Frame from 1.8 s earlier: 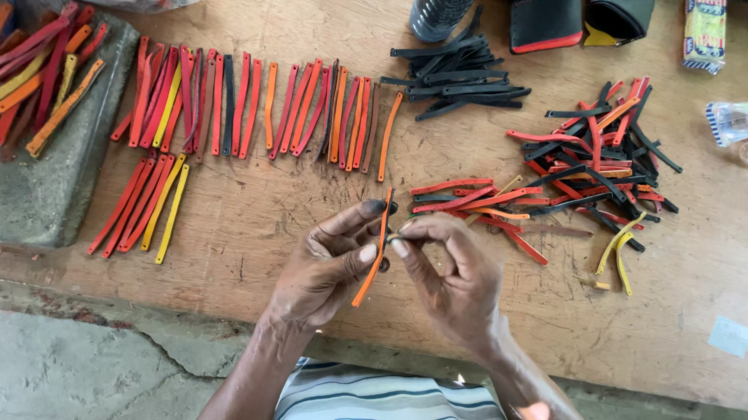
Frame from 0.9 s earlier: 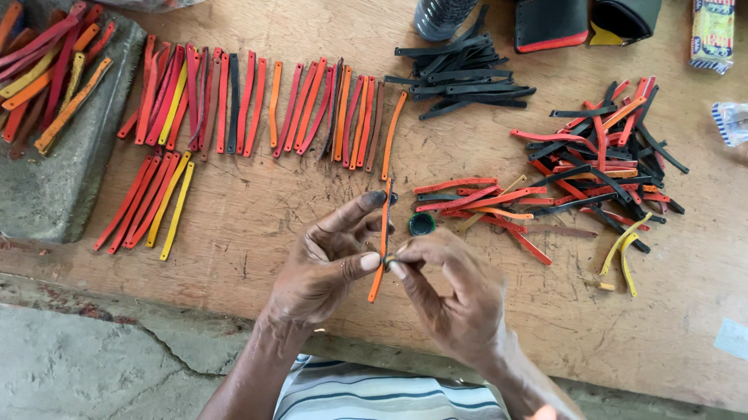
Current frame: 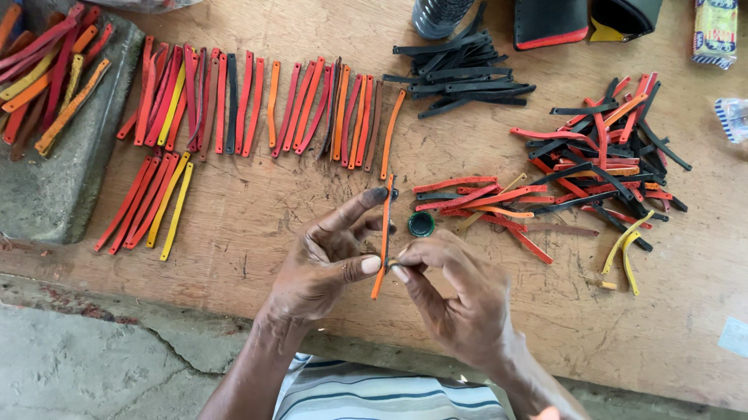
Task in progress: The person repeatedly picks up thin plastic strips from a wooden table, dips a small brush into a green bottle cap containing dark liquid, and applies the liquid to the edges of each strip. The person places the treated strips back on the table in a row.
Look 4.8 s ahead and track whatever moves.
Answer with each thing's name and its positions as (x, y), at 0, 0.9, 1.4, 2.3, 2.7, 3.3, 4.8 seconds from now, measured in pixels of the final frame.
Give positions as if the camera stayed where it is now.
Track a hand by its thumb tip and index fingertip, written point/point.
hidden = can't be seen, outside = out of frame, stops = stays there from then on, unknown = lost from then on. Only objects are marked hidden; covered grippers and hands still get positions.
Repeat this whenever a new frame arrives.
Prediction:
orange strip: (385, 238) (387, 230) (384, 225) (376, 209) (367, 203) (368, 221) (315, 217)
small dark-tipped applicator brush: (393, 264) (395, 248) (391, 247) (387, 278) (395, 256) (395, 267) (367, 254)
left hand: (375, 265)/(377, 193) (378, 270)/(380, 188) (379, 270)/(377, 180) (376, 253)/(360, 168) (374, 237)/(351, 163) (361, 257)/(351, 171) (304, 252)/(273, 207)
right hand: (396, 267)/(408, 258) (402, 256)/(412, 243) (399, 257)/(409, 246) (395, 284)/(401, 276) (400, 264)/(409, 258) (402, 275)/(416, 269) (378, 259)/(386, 248)

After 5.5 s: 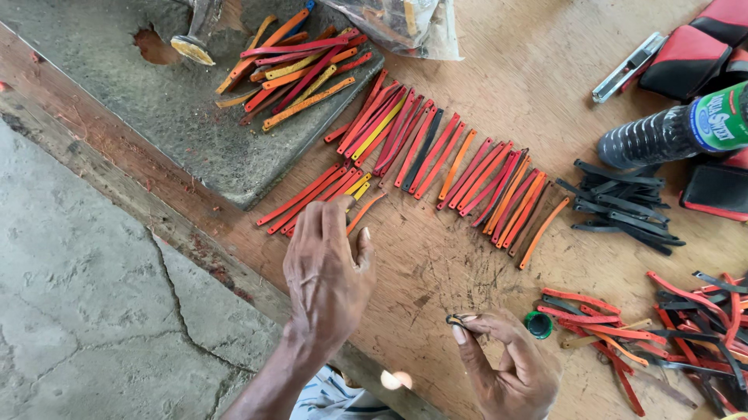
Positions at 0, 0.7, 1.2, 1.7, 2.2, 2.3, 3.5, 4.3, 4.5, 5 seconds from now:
orange strip: (355, 219) (336, 223) stops
red strip: (582, 297) (582, 297) (582, 297) (608, 283) (596, 282) (592, 271) (541, 328) (545, 333) (549, 333) (526, 362)
small dark-tipped applicator brush: (456, 320) (498, 343) (519, 373) (563, 353) (557, 340) (558, 336) (555, 329) (552, 329) (558, 328) (561, 325)
left hand: (363, 235)/(344, 202) (442, 285)/(471, 257) (567, 310)/(596, 300) (557, 283)/(585, 279) (577, 276)/(577, 274) (561, 270)/(564, 274) (525, 328)/(512, 290) (529, 337)/(513, 294) (534, 334)/(515, 293) (533, 325)/(513, 291)
right hand: (463, 328)/(476, 321) (504, 356)/(521, 350) (517, 384)/(535, 380) (564, 359)/(581, 353) (558, 348)/(572, 341) (559, 346)/(570, 339) (556, 339)/(571, 326) (553, 336)/(571, 322) (560, 334)/(578, 325) (561, 334)/(582, 328)

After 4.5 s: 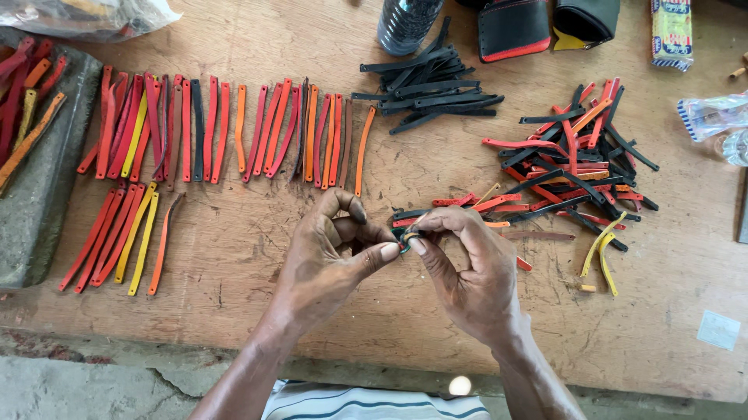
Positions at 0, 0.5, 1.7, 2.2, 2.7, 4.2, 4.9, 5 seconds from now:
red strip: (397, 247) (390, 285) (379, 291) (383, 292) (358, 280) (369, 267) (374, 273) (375, 273)
small dark-tipped applicator brush: (409, 236) (408, 233) (399, 234) (398, 233) (411, 221) (404, 224) (400, 222) (396, 228)
left hand: (395, 252)/(366, 222) (391, 244)/(367, 219) (387, 244)/(361, 215) (379, 236)/(364, 213) (379, 238)/(364, 218) (363, 240)/(369, 218) (369, 249)/(375, 226) (368, 247)/(374, 223)

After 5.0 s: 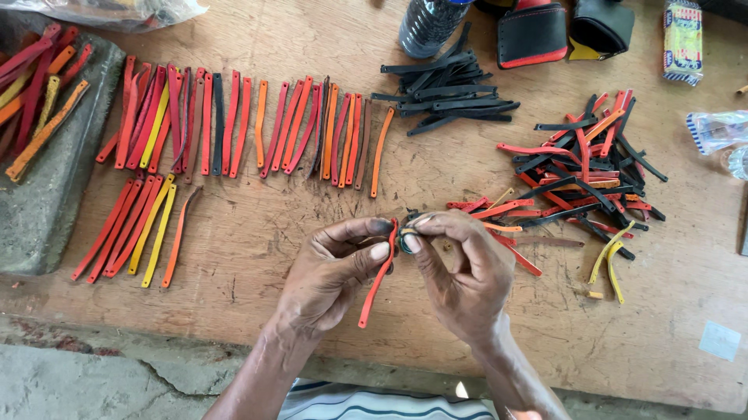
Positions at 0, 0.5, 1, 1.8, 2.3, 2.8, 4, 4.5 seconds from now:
small dark-tipped applicator brush: (408, 231) (409, 228) (412, 228) (419, 218) (399, 257) (392, 274) (402, 239) (394, 258)
right hand: (413, 239)/(426, 226) (414, 236)/(426, 226) (418, 236)/(431, 226) (423, 228)/(436, 220) (402, 264)/(415, 254) (396, 278)/(408, 269) (403, 247)/(414, 234) (396, 263)/(410, 253)

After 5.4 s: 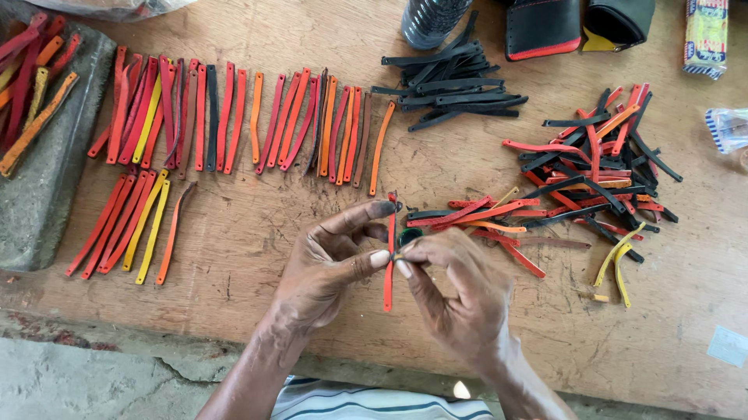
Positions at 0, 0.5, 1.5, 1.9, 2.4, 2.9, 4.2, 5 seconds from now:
red strip: (390, 252) (391, 249) (390, 240) (392, 241) (395, 242) (390, 230) (386, 231) (392, 240)
small dark-tipped applicator brush: (399, 257) (396, 269) (401, 278) (403, 276) (407, 256) (403, 274) (403, 293) (403, 272)
left hand: (385, 260)/(388, 210) (385, 266)/(388, 205) (384, 280)/(384, 194) (386, 281)/(387, 195) (388, 281)/(390, 195) (387, 278)/(383, 187) (381, 283)/(376, 184) (388, 292)/(384, 191)
right hand: (398, 263)/(410, 252) (399, 275)/(409, 264) (401, 283)/(411, 273) (404, 278)/(415, 266) (410, 264)/(422, 254) (405, 282)/(417, 270) (406, 302)/(417, 292) (404, 280)/(419, 266)

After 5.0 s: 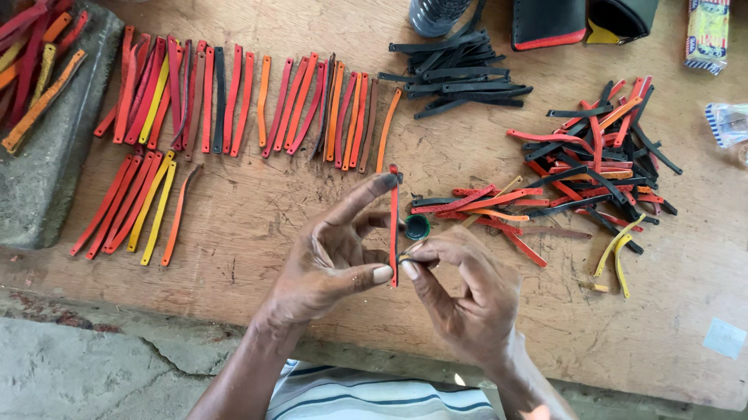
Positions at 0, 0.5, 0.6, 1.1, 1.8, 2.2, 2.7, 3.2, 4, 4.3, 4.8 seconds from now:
red strip: (394, 226) (402, 241) (400, 241) (403, 260) (355, 224) (358, 218) (361, 247) (374, 261) (379, 258) (382, 258) (370, 270)
small dark-tipped applicator brush: (404, 258) (423, 187) (422, 187) (428, 183) (426, 231) (421, 230) (422, 227) (410, 246) stops
left hand: (390, 276)/(387, 178) (394, 292)/(400, 189) (392, 290)/(398, 187) (392, 307)/(400, 209) (331, 257)/(364, 239) (349, 267)/(381, 237) (371, 259)/(371, 240) (391, 267)/(386, 254) (395, 262)/(391, 255) (390, 263)/(390, 256) (386, 263)/(386, 256)
right hand: (405, 266)/(421, 252) (431, 194)/(444, 180) (429, 196)/(443, 182) (433, 193)/(447, 178) (432, 235)/(435, 222) (428, 235)/(430, 216) (432, 235)/(433, 220) (413, 254)/(416, 236) (420, 249)/(427, 233) (411, 255)/(422, 243) (414, 254)/(425, 241)

